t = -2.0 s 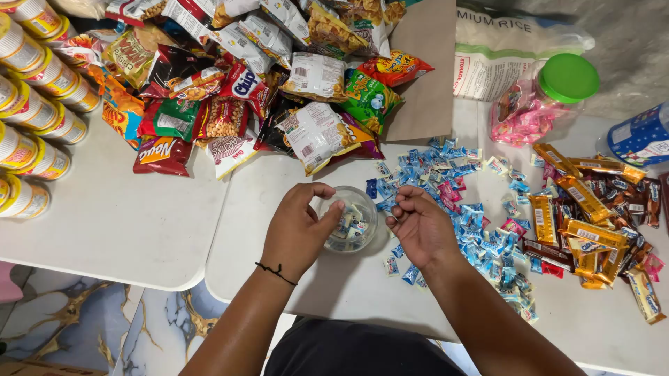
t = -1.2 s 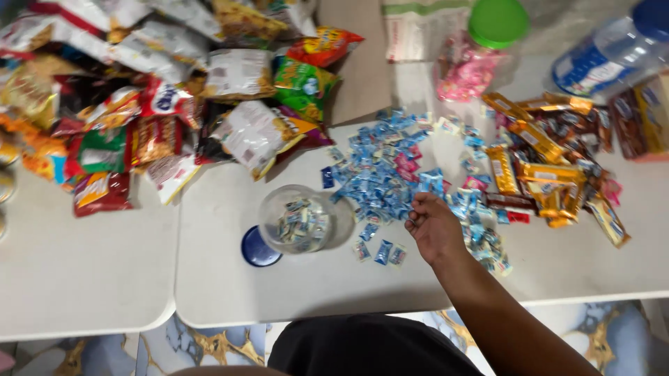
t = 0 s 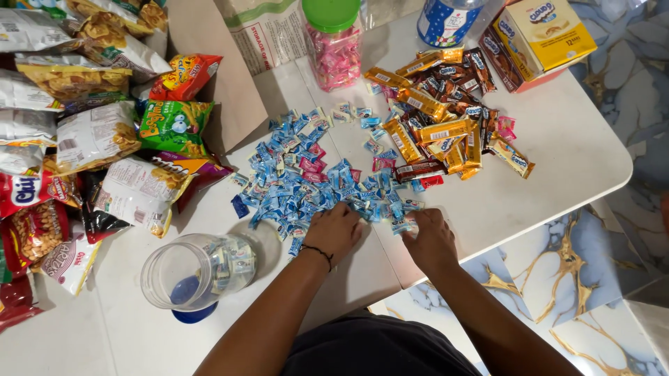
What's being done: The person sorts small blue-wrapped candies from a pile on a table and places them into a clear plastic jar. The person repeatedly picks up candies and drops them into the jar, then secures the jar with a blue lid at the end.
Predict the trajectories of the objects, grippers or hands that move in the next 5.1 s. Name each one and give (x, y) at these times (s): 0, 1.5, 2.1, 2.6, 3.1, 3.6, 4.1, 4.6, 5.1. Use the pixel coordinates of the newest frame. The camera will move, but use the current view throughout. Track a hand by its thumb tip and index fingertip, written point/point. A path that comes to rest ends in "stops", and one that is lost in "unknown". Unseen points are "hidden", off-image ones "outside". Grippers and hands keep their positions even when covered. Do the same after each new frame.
left hand: (360, 227)/(355, 224) (136, 272)/(142, 259) (140, 267)/(153, 257) (136, 267)/(150, 260) (140, 268)/(151, 260) (143, 281)/(151, 271) (144, 280)/(145, 265) (301, 161)/(301, 155) (322, 142)/(319, 128)
right hand: (404, 235)/(411, 216) (199, 230)/(203, 218) (187, 234)/(197, 220) (179, 261)/(164, 253) (228, 236)/(218, 238) (229, 239)/(218, 240) (249, 228)/(239, 229) (333, 163)/(327, 164) (342, 142)/(337, 119)

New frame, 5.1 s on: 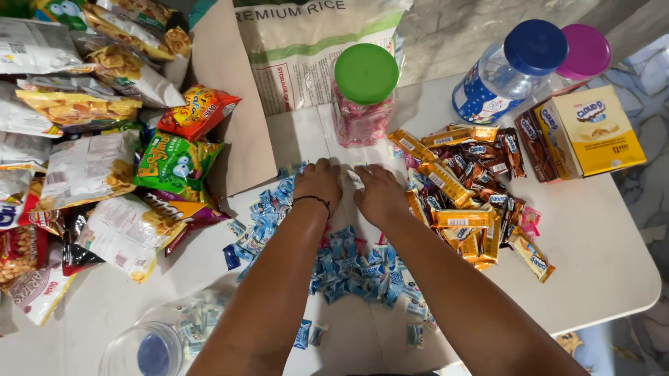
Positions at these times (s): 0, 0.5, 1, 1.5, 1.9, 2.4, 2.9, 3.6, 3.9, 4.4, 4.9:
small blue-and-white wrapped candy: hidden hidden hidden (130, 312) (118, 317) (121, 309) (117, 308) (121, 311) (130, 319) hidden hidden
small blue-and-white wrapped candy: hidden hidden hidden (224, 283) (213, 296) (190, 290) hidden hidden hidden hidden hidden
left hand: (337, 190)/(336, 172) (335, 191)/(339, 180) (317, 213)/(318, 196) (140, 330)/(134, 303) (119, 331)/(121, 306) (113, 325)/(126, 302) (108, 324)/(123, 299) (112, 326)/(126, 302) (126, 331)/(134, 311) (113, 341)/(126, 321) (131, 316)/(144, 299)
right hand: (358, 195)/(357, 169) (354, 195)/(350, 176) (341, 207)/(331, 194) (230, 293)/(234, 280) (216, 304)/(224, 291) (193, 306)/(202, 288) outside/(124, 353) (203, 317)/(197, 309) (205, 318)/(202, 310) (209, 321)/(206, 312) (282, 297)/(278, 291)

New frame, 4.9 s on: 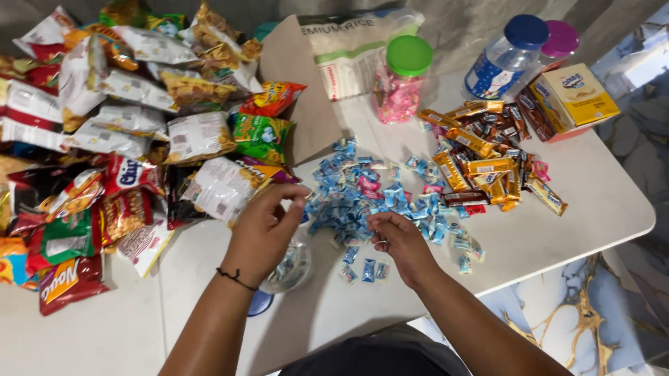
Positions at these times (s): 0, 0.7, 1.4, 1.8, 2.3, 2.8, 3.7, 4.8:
small blue-and-white wrapped candy: hidden hidden hidden (421, 168) (318, 220) (246, 251) (245, 252) hidden
small blue-and-white wrapped candy: hidden hidden hidden hidden (377, 200) (327, 229) (271, 250) hidden
left hand: (303, 204)/(306, 195) (416, 166)/(414, 160) (418, 175)/(414, 170) (423, 175)/(409, 156) (324, 231)/(320, 215) (250, 257)/(248, 245) (247, 260)/(247, 247) (271, 256)/(265, 249)
right hand: (377, 223)/(371, 222) (446, 188)/(440, 174) (436, 175)/(446, 165) (437, 180)/(444, 172) (386, 202)/(380, 193) (335, 228)/(333, 219) (280, 260)/(272, 244) (348, 242)/(344, 225)

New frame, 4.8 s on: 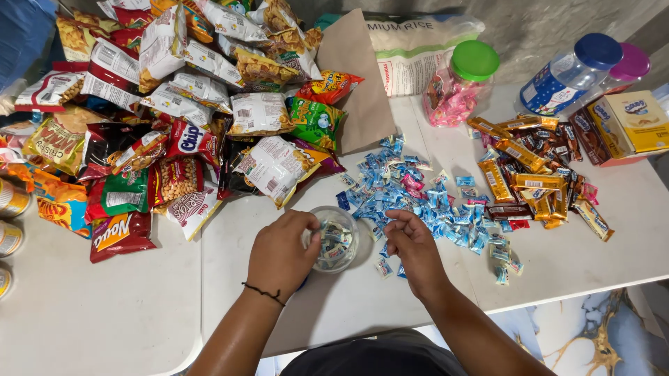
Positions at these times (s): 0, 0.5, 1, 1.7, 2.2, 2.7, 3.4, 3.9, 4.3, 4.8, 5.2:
small blue-and-white wrapped candy: hidden hidden hidden hidden hidden (495, 216) (455, 201) (346, 222) (318, 221) stops
small blue-and-white wrapped candy: hidden hidden hidden hidden hidden (521, 227) (452, 186) (380, 198) (369, 203) (357, 207) (345, 215)
left hand: (319, 235)/(314, 228) (331, 232)/(326, 224) (436, 229)/(438, 220) (486, 227)/(485, 219) (483, 229)/(482, 214) (493, 225)/(488, 216) (457, 212)/(446, 195) (350, 234)/(339, 218) (316, 234)/(314, 216) stops
right hand: (389, 233)/(385, 216) (395, 234)/(392, 221) (437, 233)/(431, 221) (507, 244)/(509, 234) (505, 242)/(510, 238) (506, 227)/(508, 226) (459, 195)/(459, 195) (389, 209)/(391, 206) (376, 212)/(380, 211) (365, 217)/(368, 215) (353, 226)/(357, 223)

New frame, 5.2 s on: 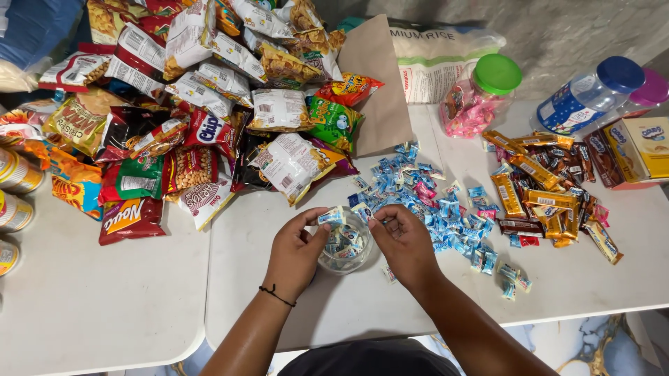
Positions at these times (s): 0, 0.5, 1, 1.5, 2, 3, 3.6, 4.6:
left hand: (330, 229)/(329, 212) (330, 227)/(329, 211) (329, 228)/(330, 213) (328, 230)/(328, 215) (330, 231)/(329, 215) (343, 220)/(338, 219) (512, 256)/(513, 254) (525, 250)/(510, 239)
right hand: (370, 223)/(374, 222) (367, 225)/(369, 222) (371, 227)/(365, 225) (370, 242)/(367, 229) (366, 251)/(362, 242) (384, 255)/(377, 236) (523, 271)/(521, 256) (525, 255)/(523, 253)

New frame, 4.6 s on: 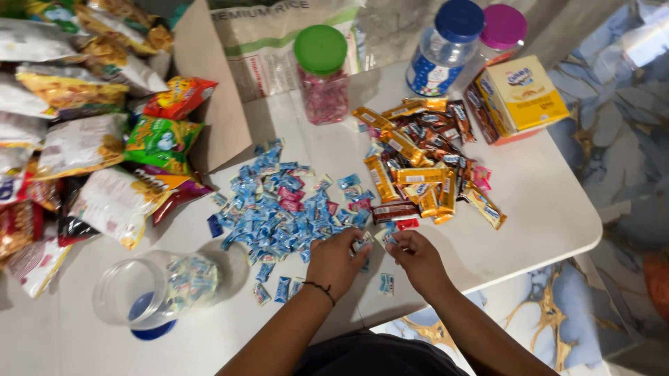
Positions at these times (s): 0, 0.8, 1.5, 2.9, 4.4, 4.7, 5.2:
small blue-and-white wrapped candy: (363, 241) (119, 297) (95, 296) (101, 288) hidden hidden hidden
small blue-and-white wrapped candy: (386, 238) (191, 262) (157, 272) hidden hidden hidden hidden
small blue-and-white wrapped candy: (387, 283) (387, 283) (387, 283) (387, 283) (387, 283) (387, 283) (381, 268)
left hand: (370, 250)/(361, 238) (126, 314)/(123, 298) (96, 314)/(102, 296) (101, 306)/(108, 290) (307, 285)/(313, 275) (353, 276)/(340, 269) (352, 263)/(343, 258)
right hand: (389, 246)/(392, 242) (207, 267)/(209, 257) (167, 281)/(176, 270) (213, 261)/(212, 263) (369, 283)/(378, 267) (380, 287)/(402, 276) (372, 277)/(388, 275)

